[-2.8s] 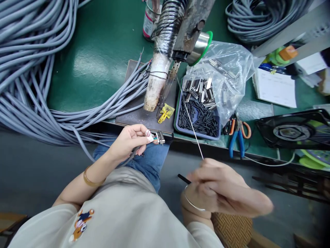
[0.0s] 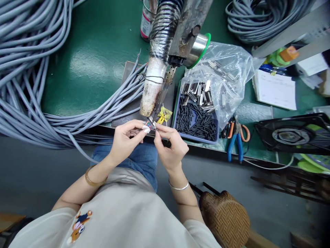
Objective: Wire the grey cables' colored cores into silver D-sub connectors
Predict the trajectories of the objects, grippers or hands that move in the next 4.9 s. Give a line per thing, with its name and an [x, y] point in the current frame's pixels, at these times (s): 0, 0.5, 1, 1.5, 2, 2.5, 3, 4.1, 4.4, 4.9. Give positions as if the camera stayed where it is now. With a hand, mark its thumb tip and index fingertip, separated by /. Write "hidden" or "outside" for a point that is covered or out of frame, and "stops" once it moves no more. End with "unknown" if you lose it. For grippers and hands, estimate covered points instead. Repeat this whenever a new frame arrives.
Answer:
grey cable: [141, 130] [138, 130] [139, 132] [147, 152] [138, 148] [141, 150] [140, 149] [137, 148] [135, 136] [138, 132]
silver D-sub connector: [152, 124] [151, 122] [152, 124] [162, 150] [155, 149] [155, 149] [152, 145] [153, 138] [151, 130] [151, 124]
solder wire: [165, 116] [165, 113] [165, 116] [208, 120] [183, 93] [167, 123] [164, 124] [162, 122] [167, 123] [164, 112]
black heat-shrink sleeve: hidden hidden hidden hidden hidden [161, 146] [154, 147] [152, 145] [150, 137] hidden
left hand: [150, 131]/[147, 131] [145, 126]/[148, 127] [146, 128]/[149, 129] [153, 159]/[155, 152] [145, 151]/[144, 148] [153, 151]/[151, 150] [150, 151]/[149, 145] [151, 149]/[149, 150] [148, 137]/[141, 136] [149, 130]/[148, 131]
right hand: [157, 133]/[156, 137] [155, 130]/[154, 133] [154, 132]/[153, 137] [233, 149]/[215, 145] [193, 118]/[192, 118] [165, 143]/[163, 147] [154, 147]/[155, 152] [155, 140]/[152, 133] [179, 140]/[181, 133] [158, 134]/[161, 138]

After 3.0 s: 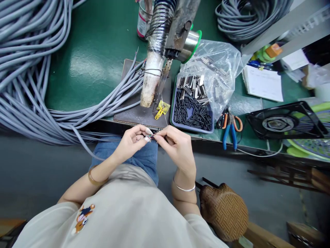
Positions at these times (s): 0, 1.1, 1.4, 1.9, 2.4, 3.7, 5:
grey cable: [143, 138] [141, 136] [139, 125] [140, 123] [141, 117] [141, 118] [105, 148]
silver D-sub connector: [153, 135] [154, 128] [151, 121] [152, 116] [154, 113] [152, 115] [129, 144]
solder wire: [164, 114] [162, 113] [167, 113] [163, 104] [163, 103] [163, 105] [188, 110]
black heat-shrink sleeve: [155, 136] [154, 134] [151, 127] hidden hidden hidden hidden
left hand: [152, 140]/[150, 135] [152, 137]/[150, 139] [150, 126]/[143, 127] [149, 121]/[148, 122] [150, 116]/[149, 117] [151, 118]/[148, 120] [105, 102]/[102, 103]
right hand: [155, 136]/[156, 141] [156, 129]/[153, 124] [178, 128]/[180, 121] [159, 124]/[161, 128] [159, 120]/[161, 124] [156, 120]/[156, 124] [211, 142]/[200, 134]

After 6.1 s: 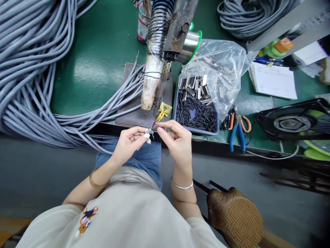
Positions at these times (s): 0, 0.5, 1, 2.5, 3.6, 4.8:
solder wire: [163, 112] [180, 112] [164, 119] [161, 114] [158, 115] [157, 114]
grey cable: [146, 132] [152, 148] [116, 137] [143, 137] stops
left hand: [152, 135]/[150, 134] [164, 148]/[166, 152] [119, 126]/[122, 130] [147, 136]/[146, 140] [150, 138]/[147, 141] [143, 137]/[143, 140]
right hand: [159, 128]/[156, 127] [212, 128]/[202, 128] [162, 133]/[158, 133] [150, 133]/[151, 137] [149, 136]/[152, 139] [147, 134]/[145, 134]

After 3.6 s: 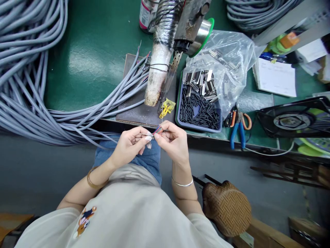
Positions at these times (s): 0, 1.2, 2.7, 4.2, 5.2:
solder wire: [163, 112] [162, 111] [168, 115] [165, 116] [170, 117]
grey cable: [146, 136] [145, 135] [146, 140] [144, 141] [140, 137]
left hand: [155, 137]/[150, 139] [147, 135]/[147, 138] [154, 142]/[155, 143] [153, 139]/[153, 144] [144, 138]/[143, 142]
right hand: [153, 134]/[156, 137] [151, 131]/[149, 132] [159, 138]/[156, 138] [155, 135]/[154, 140] [177, 129]/[169, 134]

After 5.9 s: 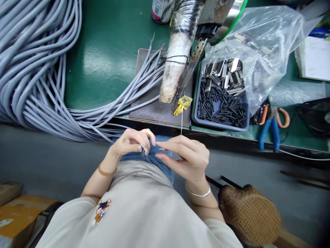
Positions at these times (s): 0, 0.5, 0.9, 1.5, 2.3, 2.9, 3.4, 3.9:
solder wire: [182, 121] [178, 114] [180, 113] [185, 114] [179, 120] [184, 120] [200, 102] [202, 70]
grey cable: [141, 148] [157, 136] [157, 131] [156, 128] [138, 148] [148, 139] [181, 184] [139, 129]
left hand: [145, 150]/[142, 154] [164, 135]/[160, 137] [164, 130]/[159, 135] [161, 128]/[155, 133] [141, 147]/[137, 153] [153, 139]/[147, 143] [195, 184]/[188, 188] [148, 128]/[141, 130]
right hand: [155, 152]/[155, 146] [163, 134]/[161, 135] [168, 132]/[164, 136] [170, 136]/[165, 128] [164, 143]/[159, 141] [175, 142]/[169, 138] [209, 127]/[211, 131] [227, 82]/[222, 84]

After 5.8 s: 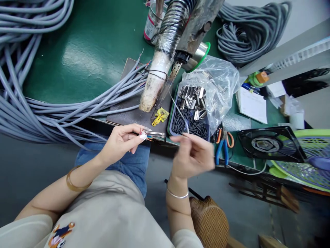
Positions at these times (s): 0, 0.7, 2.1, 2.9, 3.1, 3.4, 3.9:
solder wire: [179, 112] hidden [187, 113] stops
grey cable: [139, 134] [136, 131] [142, 125] stops
silver D-sub connector: [156, 136] [152, 131] [156, 123] stops
left hand: [147, 137]/[143, 139] [145, 134]/[140, 136] [152, 125]/[145, 130] stops

